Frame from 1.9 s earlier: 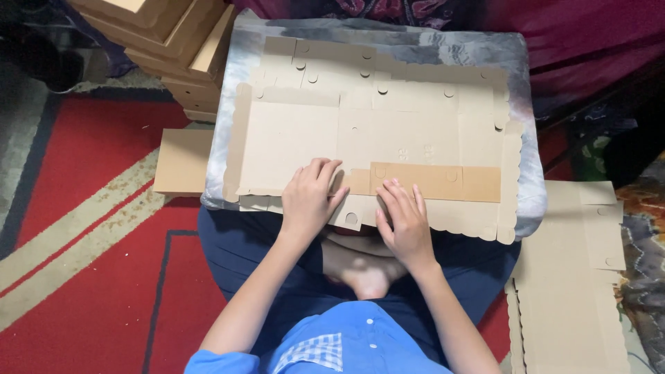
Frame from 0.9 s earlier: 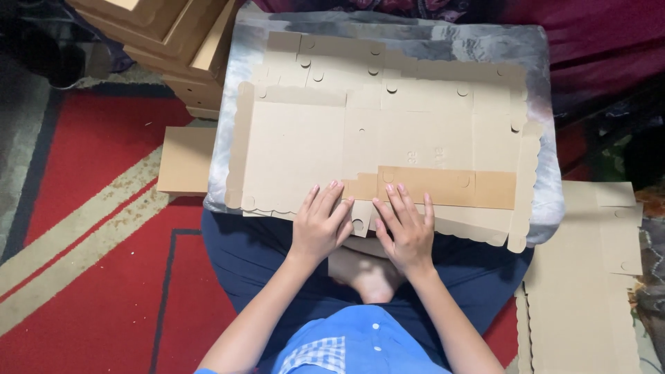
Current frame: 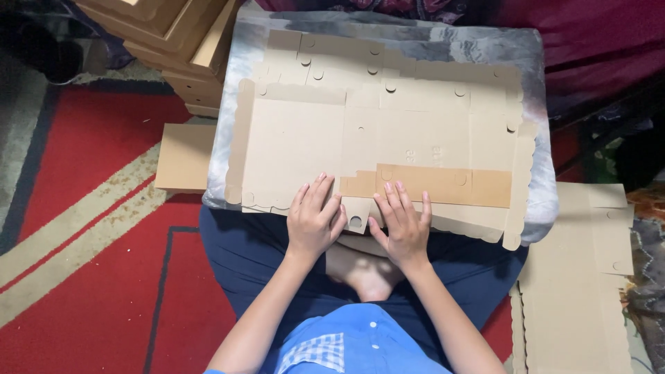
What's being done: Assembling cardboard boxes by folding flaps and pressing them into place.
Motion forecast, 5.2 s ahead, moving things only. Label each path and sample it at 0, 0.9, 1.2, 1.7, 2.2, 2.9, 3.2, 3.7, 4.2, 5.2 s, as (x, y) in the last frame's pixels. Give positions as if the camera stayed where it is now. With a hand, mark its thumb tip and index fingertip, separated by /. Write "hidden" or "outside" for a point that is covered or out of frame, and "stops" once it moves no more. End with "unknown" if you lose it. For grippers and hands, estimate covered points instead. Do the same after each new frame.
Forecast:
flat die-cut cardboard box blank: (373, 148) (374, 148) (376, 148) (377, 147) (378, 149) (378, 147) (375, 147) (378, 136) (390, 137) (430, 161)
left hand: (341, 205)/(340, 197) (350, 210)/(346, 194) (351, 213)/(357, 198) (352, 211)/(349, 198) (353, 214)/(354, 200) (334, 219)/(334, 193) (304, 208)/(311, 189) (301, 177)/(302, 175) (314, 175)/(317, 176) (347, 204)/(355, 206)
right hand: (369, 218)/(374, 196) (369, 218)/(374, 196) (371, 219)/(361, 198) (371, 218)/(372, 197) (371, 220)/(361, 198) (392, 215)/(382, 194) (441, 202)/(431, 184) (466, 195)/(456, 173) (507, 178)/(492, 162) (573, 191)/(553, 175)

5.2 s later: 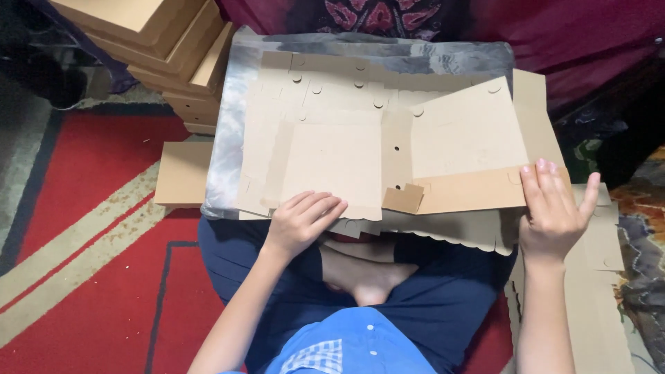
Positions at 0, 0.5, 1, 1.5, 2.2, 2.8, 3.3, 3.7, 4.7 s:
left hand: (335, 203)/(343, 205) (345, 207)/(348, 204) (335, 191)/(340, 186) (345, 201)/(349, 200) (339, 223)/(343, 204) (318, 216)/(319, 203) (341, 220)/(347, 204) (319, 214)/(323, 203) (321, 216)/(325, 202)
right hand: (544, 182)/(525, 169) (471, 211)/(472, 181) (399, 221)/(411, 190) (369, 229)/(368, 204) (370, 227)/(366, 205) (373, 226)/(374, 202) (362, 233)/(355, 203) (365, 232)/(366, 203) (368, 228)/(368, 202)

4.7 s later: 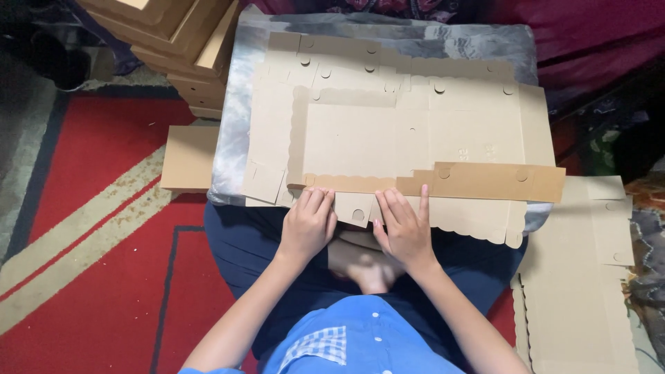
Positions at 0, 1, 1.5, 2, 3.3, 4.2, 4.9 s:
flat die-cut cardboard box blank: (426, 145) (422, 146) (423, 145) (423, 146) (423, 146) (448, 148) (463, 149)
left hand: (328, 205)/(332, 192) (324, 217)/(318, 187) (317, 216)/(304, 187) (318, 217)/(297, 189) (313, 214)/(310, 184) (318, 216)/(324, 197) (327, 218)/(334, 197)
right hand: (376, 219)/(376, 192) (352, 216)/(349, 194) (339, 213)/(335, 191) (340, 213)/(335, 190) (348, 216)/(345, 192) (338, 215)/(335, 194) (344, 216)/(343, 198)

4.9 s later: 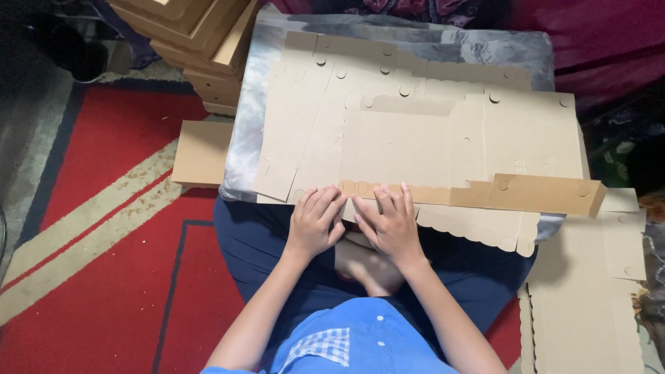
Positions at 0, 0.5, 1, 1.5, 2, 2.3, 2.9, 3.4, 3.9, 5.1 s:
flat die-cut cardboard box blank: (479, 154) (480, 154) (479, 154) (480, 154) (480, 154) (480, 154) (482, 154) (480, 153) (453, 149) (447, 141)
left hand: (338, 217)/(346, 196) (339, 214)/(344, 196) (340, 203)/(336, 198) (337, 209)/(343, 196) (340, 207)/(339, 195) (342, 208)/(344, 197) (362, 210)/(366, 195) (371, 196)/(370, 189) (350, 159)/(342, 157) (350, 91)/(301, 66)
right hand: (355, 216)/(354, 198) (355, 217)/(354, 199) (355, 213)/(353, 196) (356, 213)/(349, 198) (356, 213)/(353, 196) (355, 214)/(352, 197) (384, 219)/(388, 191) (487, 214)/(494, 188) (538, 211)/(520, 183) (509, 237)/(501, 218)

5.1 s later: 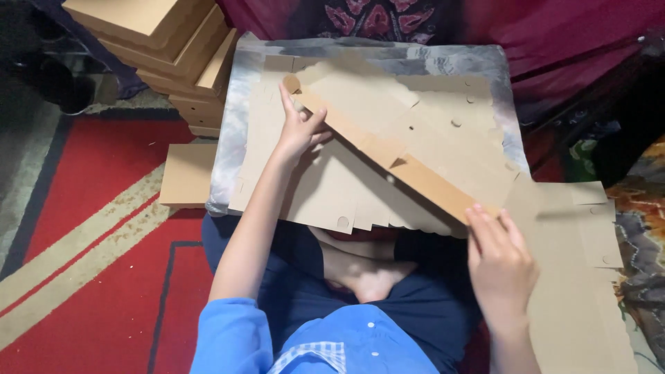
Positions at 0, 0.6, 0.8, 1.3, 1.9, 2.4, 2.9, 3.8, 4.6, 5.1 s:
flat die-cut cardboard box blank: (414, 145) (376, 150) (367, 150) (397, 160) (441, 174) (425, 172) (409, 158) (408, 152) (396, 148) (405, 146)
left hand: (323, 107)/(278, 87) (366, 189)/(360, 170) (348, 192)/(328, 161) (336, 204)/(332, 161) (337, 162)/(346, 118) (337, 237)/(336, 187) (324, 211)/(321, 183) (319, 188)/(318, 179) (305, 159)/(287, 152) (318, 155)/(306, 146)
right hand: (479, 229)/(469, 211) (370, 242)/(379, 222) (427, 200)/(434, 189) (444, 163)/(441, 163) (505, 182)/(518, 165) (475, 200)/(489, 201) (474, 193)/(495, 186) (402, 181)/(401, 178) (370, 207)/(373, 181) (372, 198)/(383, 168)

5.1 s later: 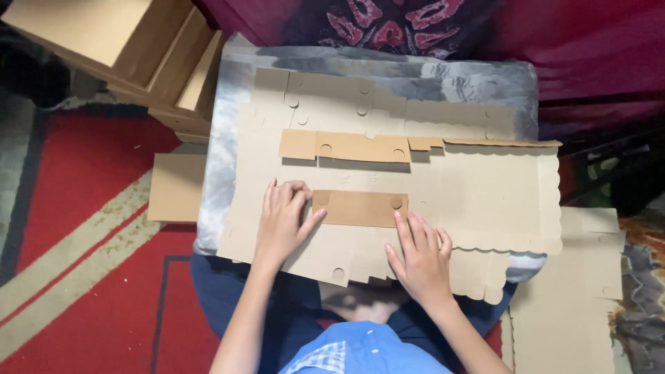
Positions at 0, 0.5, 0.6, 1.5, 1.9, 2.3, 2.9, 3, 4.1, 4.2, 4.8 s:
flat die-cut cardboard box blank: (416, 189) (410, 163) (411, 161) (428, 169) stops
left hand: (325, 212)/(311, 201) (330, 202)/(320, 183) (331, 201)/(322, 179) (369, 236)/(371, 212) (376, 239)/(377, 211) (380, 241)/(378, 211) (361, 239)/(349, 214) (355, 240)/(342, 217) (373, 233)/(356, 212) (365, 232)/(348, 214) (380, 238)/(372, 211)
right hand: (388, 246)/(395, 215) (399, 218)/(399, 191) (399, 219)/(400, 191) (390, 242)/(383, 215) (382, 237)/(381, 208) (384, 237)/(382, 211) (401, 233)/(405, 205) (408, 231)/(413, 204) (407, 225)/(398, 205) (410, 223)/(404, 203) (401, 230)/(397, 206)

